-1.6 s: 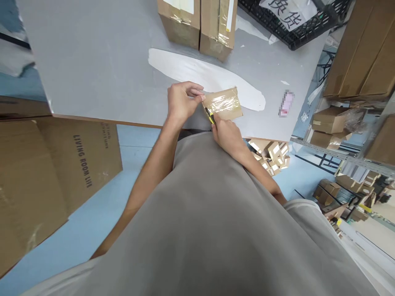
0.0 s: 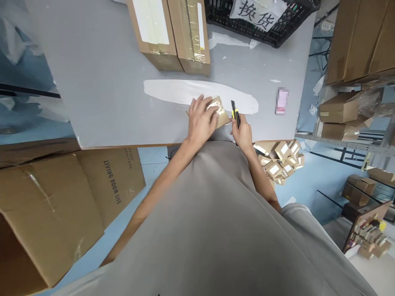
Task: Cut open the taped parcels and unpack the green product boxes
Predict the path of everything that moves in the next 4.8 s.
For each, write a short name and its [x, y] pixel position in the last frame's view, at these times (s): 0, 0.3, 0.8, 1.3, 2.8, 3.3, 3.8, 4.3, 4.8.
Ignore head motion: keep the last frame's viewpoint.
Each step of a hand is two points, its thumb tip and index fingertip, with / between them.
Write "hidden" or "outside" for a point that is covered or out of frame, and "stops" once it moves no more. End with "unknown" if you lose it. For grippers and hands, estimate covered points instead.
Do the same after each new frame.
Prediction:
small taped cardboard parcel: [214, 113] [213, 115] [212, 116] [213, 117] [213, 119] [214, 120] [212, 120] [205, 123] [206, 122]
yellow and black utility knife: [236, 115] [231, 120] [229, 122] [229, 123] [229, 124] [234, 136] [241, 122] [220, 134] [219, 135]
left hand: [219, 115]/[218, 109] [222, 118]/[222, 114] [222, 118]/[221, 113] [222, 120]/[222, 115] [220, 121]/[221, 116] [220, 123]/[220, 119] [218, 125]/[215, 117] [212, 131]/[204, 118] [216, 136]/[207, 118]
right hand: [228, 119]/[230, 115] [231, 124]/[228, 118] [231, 127]/[226, 123] [231, 128]/[229, 123] [231, 130]/[229, 124] [240, 141]/[234, 141] [238, 124]/[237, 123] [222, 138]/[217, 125] [222, 141]/[219, 128]

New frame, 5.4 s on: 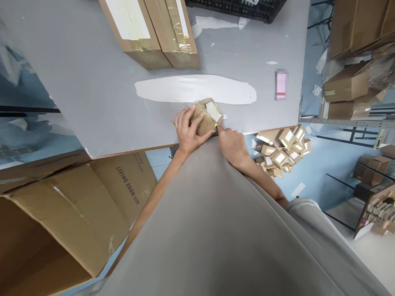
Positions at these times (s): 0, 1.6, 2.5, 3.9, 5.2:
small taped cardboard parcel: [202, 118] [208, 115] [203, 117] [209, 116] [214, 107]
yellow and black utility knife: [217, 127] [229, 103] [199, 117] [234, 110] [235, 89]
left hand: [215, 130]/[204, 114] [196, 123]/[187, 112] [194, 122]/[191, 113] [195, 122]/[190, 113] unknown
right hand: [222, 135]/[217, 124] [220, 116]/[221, 107] [199, 122]/[202, 118] [223, 115]/[229, 114] [224, 96]/[230, 98]

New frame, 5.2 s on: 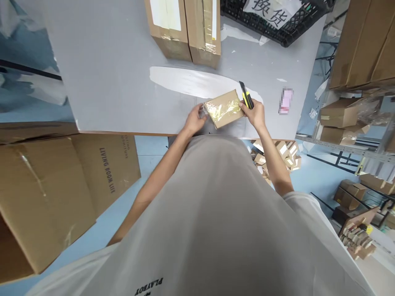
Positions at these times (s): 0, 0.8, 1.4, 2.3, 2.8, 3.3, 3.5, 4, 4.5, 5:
yellow and black utility knife: [247, 96] [219, 121] [216, 124] [215, 122] [217, 127] [220, 130] [222, 131] [244, 115] [241, 120] [241, 123]
right hand: [236, 100]/[241, 103] [221, 126]/[218, 117] [221, 130]/[220, 124] [221, 129]/[217, 126] [222, 134]/[218, 133] unknown

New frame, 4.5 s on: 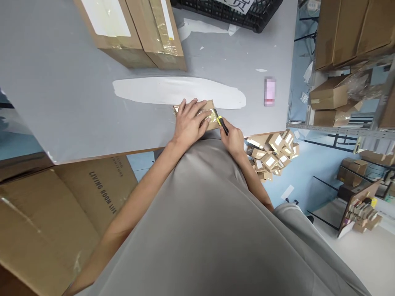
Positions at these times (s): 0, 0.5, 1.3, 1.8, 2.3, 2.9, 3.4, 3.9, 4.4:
small taped cardboard parcel: [200, 117] [201, 118] [203, 121] [204, 120] [202, 116] [195, 118] [183, 126] [190, 119] [191, 120]
yellow and black utility knife: [221, 123] [220, 127] [218, 129] [220, 126] [221, 123] [236, 125] [212, 123] [229, 114] [230, 119]
left hand: [211, 120]/[213, 114] [216, 129]/[216, 113] [216, 134]/[216, 116] [216, 133]/[214, 116] [216, 130]/[212, 112] [203, 131]/[197, 109] [177, 139]/[165, 126] [168, 129]/[163, 118] [168, 129]/[165, 128]
right hand: [222, 128]/[219, 117] [221, 130]/[222, 118] [220, 132]/[222, 124] [222, 133]/[222, 123] [221, 131]/[221, 124] [231, 127]/[229, 123] [202, 118]/[209, 121] [224, 112]/[224, 115] [219, 114]/[216, 115]

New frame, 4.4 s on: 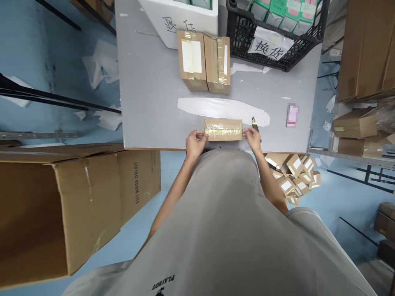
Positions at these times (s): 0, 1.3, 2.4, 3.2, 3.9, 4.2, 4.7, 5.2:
small taped cardboard parcel: [223, 130] [223, 128] [225, 134] [223, 139] stops
white foam packing sheet: hidden [223, 129] [222, 130] [217, 129] [189, 112] [187, 110] stops
green and pink product box: hidden hidden [235, 131] [235, 131] [235, 131] [224, 130] stops
left hand: [206, 135]/[203, 134] [212, 146]/[217, 137] [218, 136]/[217, 126] [212, 127]/[216, 121] [184, 120]/[175, 113] [215, 132]/[219, 126] [213, 130]/[218, 126] [212, 130]/[217, 129]
right hand: [245, 128]/[243, 130] [233, 130]/[234, 112] [241, 130]/[240, 128] [219, 128]/[212, 121] [208, 116]/[203, 114] [231, 130]/[230, 130] [234, 129]/[230, 126] [236, 132]/[230, 128]

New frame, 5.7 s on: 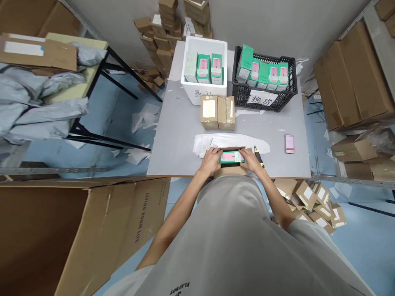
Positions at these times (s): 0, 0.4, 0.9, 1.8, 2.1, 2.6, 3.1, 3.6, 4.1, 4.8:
green and pink product box: [231, 157] [229, 148] [228, 155] [205, 160] [206, 162] [201, 164] [195, 161] [199, 161] [200, 161] [197, 166]
left hand: [218, 162]/[224, 153] [215, 152]/[213, 138] [215, 154]/[215, 147] [200, 161]/[199, 156] [204, 165]/[195, 156] [183, 161]/[186, 164] [181, 158]/[184, 162] [181, 156]/[183, 165] [185, 158]/[185, 160] [191, 174]/[189, 163]
right hand: [242, 162]/[237, 151] [243, 159]/[240, 147] [233, 168]/[237, 159] [212, 178]/[219, 167] [201, 188]/[213, 169] [201, 186]/[213, 170] [200, 180]/[205, 170] [204, 180]/[209, 170] [206, 182]/[209, 171] [204, 187]/[207, 175]

